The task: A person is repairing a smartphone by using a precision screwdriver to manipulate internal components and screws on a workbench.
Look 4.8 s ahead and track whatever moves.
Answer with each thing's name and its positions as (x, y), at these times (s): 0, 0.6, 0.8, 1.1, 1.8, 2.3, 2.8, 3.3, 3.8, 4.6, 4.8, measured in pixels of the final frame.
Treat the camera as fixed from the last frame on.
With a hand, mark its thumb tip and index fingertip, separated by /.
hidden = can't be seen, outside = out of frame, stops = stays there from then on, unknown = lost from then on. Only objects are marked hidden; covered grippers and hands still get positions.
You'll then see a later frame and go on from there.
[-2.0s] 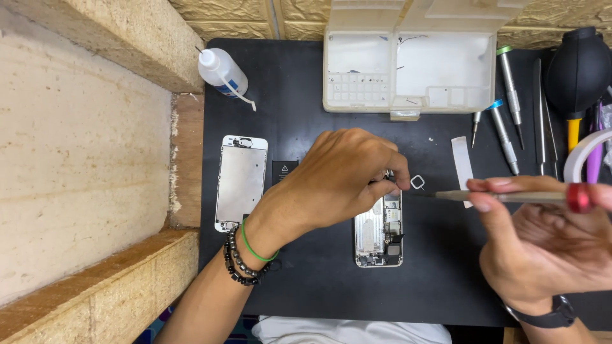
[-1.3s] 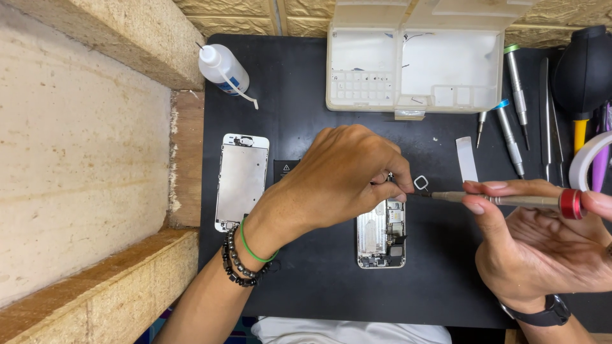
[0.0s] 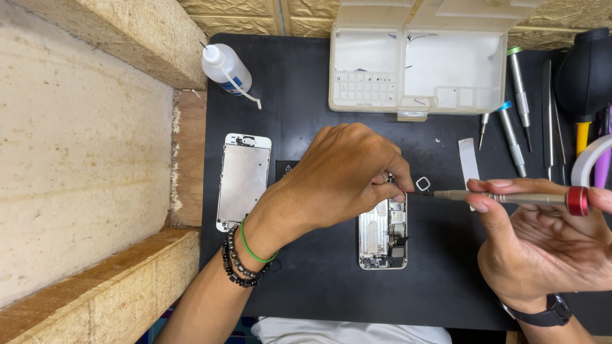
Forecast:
red-capped precision screwdriver: (505, 198) (504, 197) (506, 198) (508, 199) (506, 199) (505, 203) (480, 217) (476, 218) (473, 219) (456, 249) (448, 245)
left hand: (393, 186)/(405, 197) (403, 198)/(401, 190) (403, 193)/(400, 194) (402, 192)/(396, 196) (397, 187)/(399, 199) (388, 187)/(394, 169) (370, 192)/(380, 162) (367, 193)/(369, 172) (368, 192)/(376, 169) (389, 219)/(383, 182) (395, 220)/(390, 179)
right hand: (472, 189)/(579, 180) (472, 190)/(581, 179) (472, 191)/(586, 182) (471, 192)/(587, 183) (471, 193)/(585, 182) (473, 199)/(577, 188) (458, 208)/(536, 202) (450, 212)/(537, 209) (446, 217)/(535, 211) (421, 234)/(452, 234) (434, 251)/(491, 243)

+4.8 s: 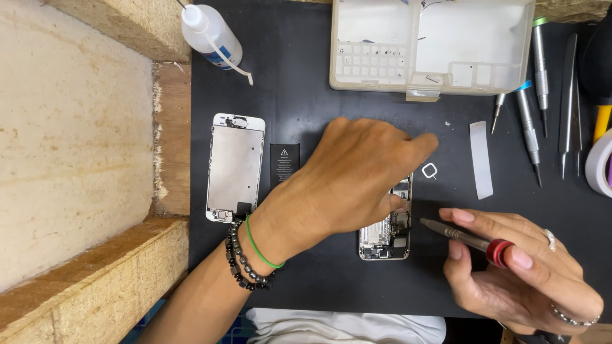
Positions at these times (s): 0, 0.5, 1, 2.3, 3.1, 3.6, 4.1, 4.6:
red-capped precision screwdriver: (463, 237) (457, 243) (458, 241) (488, 225) (512, 121) (502, 122) (499, 121) (506, 117)
left hand: (401, 208)/(399, 164) (401, 207)/(407, 157) (396, 206)/(410, 156) (404, 201)/(402, 135) (385, 162)/(371, 150) (391, 169)/(377, 150) (413, 148)/(389, 136) outside/(344, 31)
right hand: (445, 242)/(514, 237) (434, 245)/(494, 256) (508, 263)/(465, 238) (476, 223)/(572, 233) (511, 111)/(592, 114) (498, 112)/(578, 115) (493, 122)/(569, 120) (507, 121)/(582, 109)

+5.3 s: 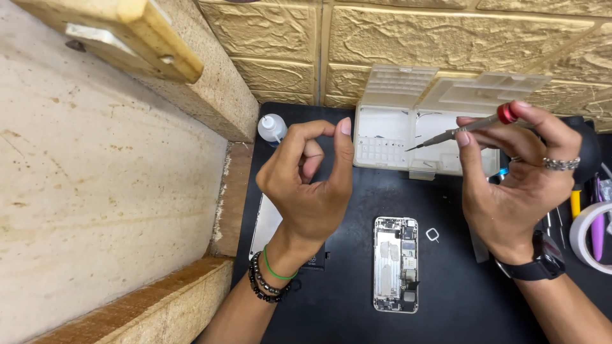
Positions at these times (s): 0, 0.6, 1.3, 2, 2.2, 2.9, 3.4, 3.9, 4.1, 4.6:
red-capped precision screwdriver: (461, 131) (476, 136) (476, 135) (467, 132) (465, 134) (468, 130) (510, 140) (535, 257) (527, 273) (524, 256)
left hand: (344, 123)/(337, 139) (380, 144)/(366, 163) (387, 209)/(370, 213) (391, 210)/(374, 212) (392, 209)/(374, 212) (392, 205)/(375, 209) (390, 203)/(373, 208) (395, 222)/(383, 207) (394, 227)/(385, 208) (396, 222)/(385, 210)
right hand: (460, 128)/(513, 110) (482, 132)/(542, 118) (473, 123)/(531, 112) (469, 118)/(523, 102) (465, 119)/(517, 103) (464, 117)/(519, 98) (503, 128)/(573, 110) (529, 241)/(550, 199) (517, 260)/(537, 214) (518, 237)/(540, 205)

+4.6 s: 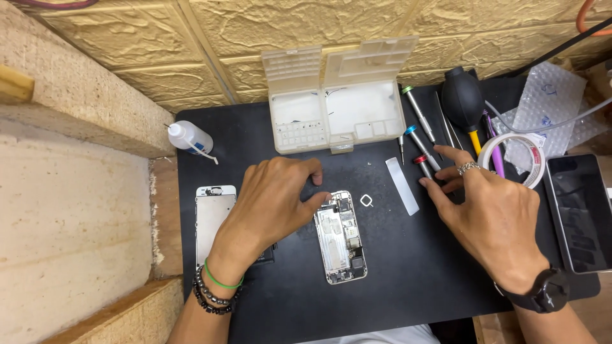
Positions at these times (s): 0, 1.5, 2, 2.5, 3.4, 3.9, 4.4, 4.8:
green-capped precision screwdriver: (422, 119) (457, 89) (380, 62) (371, 74) (347, 83) (340, 87) stops
left hand: (325, 194)/(312, 186) (309, 156)/(300, 149) (299, 143)/(292, 141) (293, 133)/(289, 139) (286, 130)/(283, 137) stops
right hand: (431, 181)/(441, 149) (449, 92)/(497, 30) (376, 62)/(426, 17) (365, 71)/(406, 42) (341, 82)/(375, 51) (335, 87)/(367, 57) stops

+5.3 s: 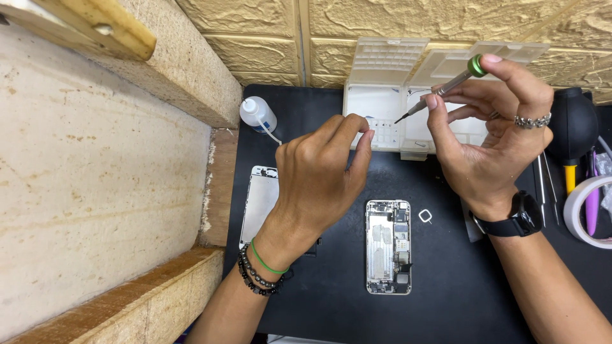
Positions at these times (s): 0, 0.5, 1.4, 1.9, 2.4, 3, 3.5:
green-capped precision screwdriver: (441, 92) (464, 83) (539, 174) (525, 171) stops
metal tweezers: (542, 174) (542, 174) (542, 174) (542, 174) (542, 174) (566, 184) outside
left hand: (366, 128)/(360, 135) (366, 130)/(359, 136) (376, 139)/(368, 143) (374, 139)/(367, 142) (380, 139)/(375, 143) (381, 139)/(375, 143) (375, 137)/(367, 142)
right hand: (432, 91)/(487, 64) (454, 78)/(529, 49) (547, 173)/(537, 125) (555, 163)/(557, 126) (543, 177)/(567, 174) (566, 193)/(574, 161) outside

